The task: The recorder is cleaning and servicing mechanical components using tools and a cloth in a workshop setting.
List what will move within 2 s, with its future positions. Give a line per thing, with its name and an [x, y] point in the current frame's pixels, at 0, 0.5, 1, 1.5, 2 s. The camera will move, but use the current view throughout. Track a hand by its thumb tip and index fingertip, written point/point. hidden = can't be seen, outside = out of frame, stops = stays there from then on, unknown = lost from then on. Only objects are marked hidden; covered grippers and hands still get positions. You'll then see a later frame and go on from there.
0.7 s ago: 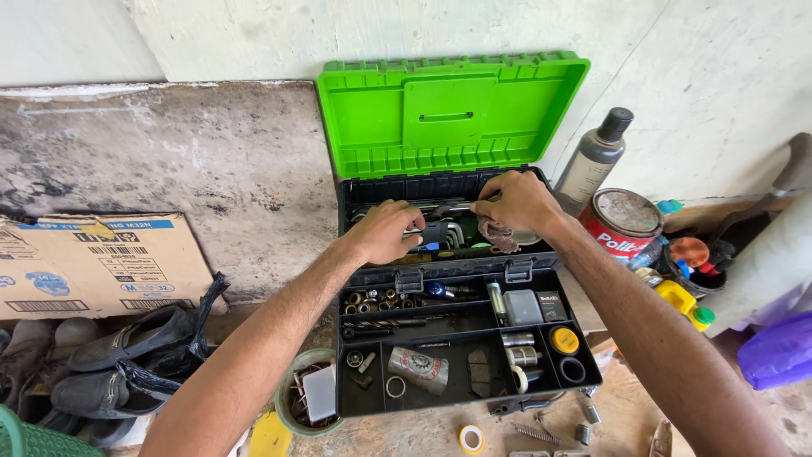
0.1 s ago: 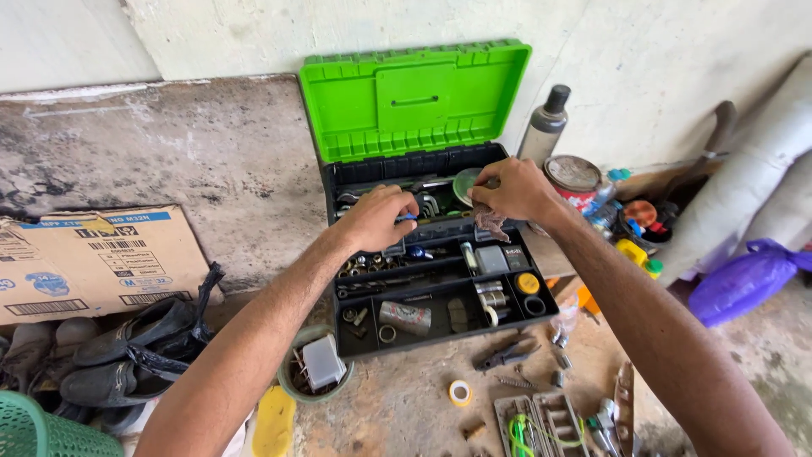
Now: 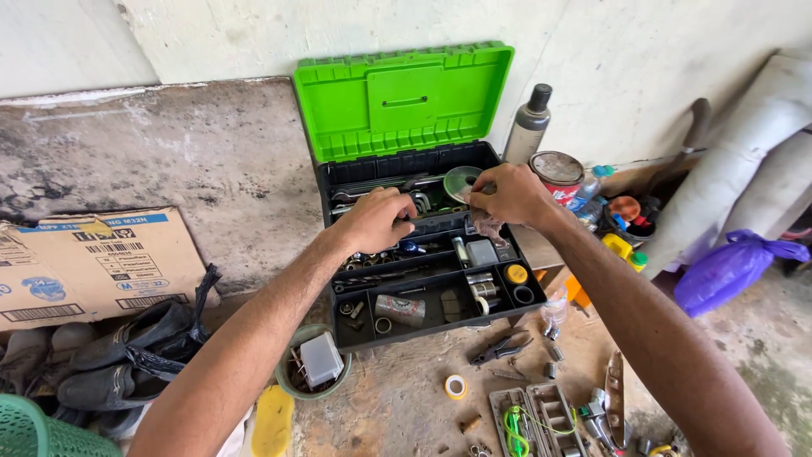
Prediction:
dirty brown cloth: [486, 223] [518, 263] [543, 367] outside outside
left hand: [410, 230]/[409, 219] [437, 259]/[436, 245] [522, 406]/[506, 344] outside outside
right hand: [470, 200]/[477, 194] [496, 237]/[504, 225] [535, 329]/[544, 306] outside outside

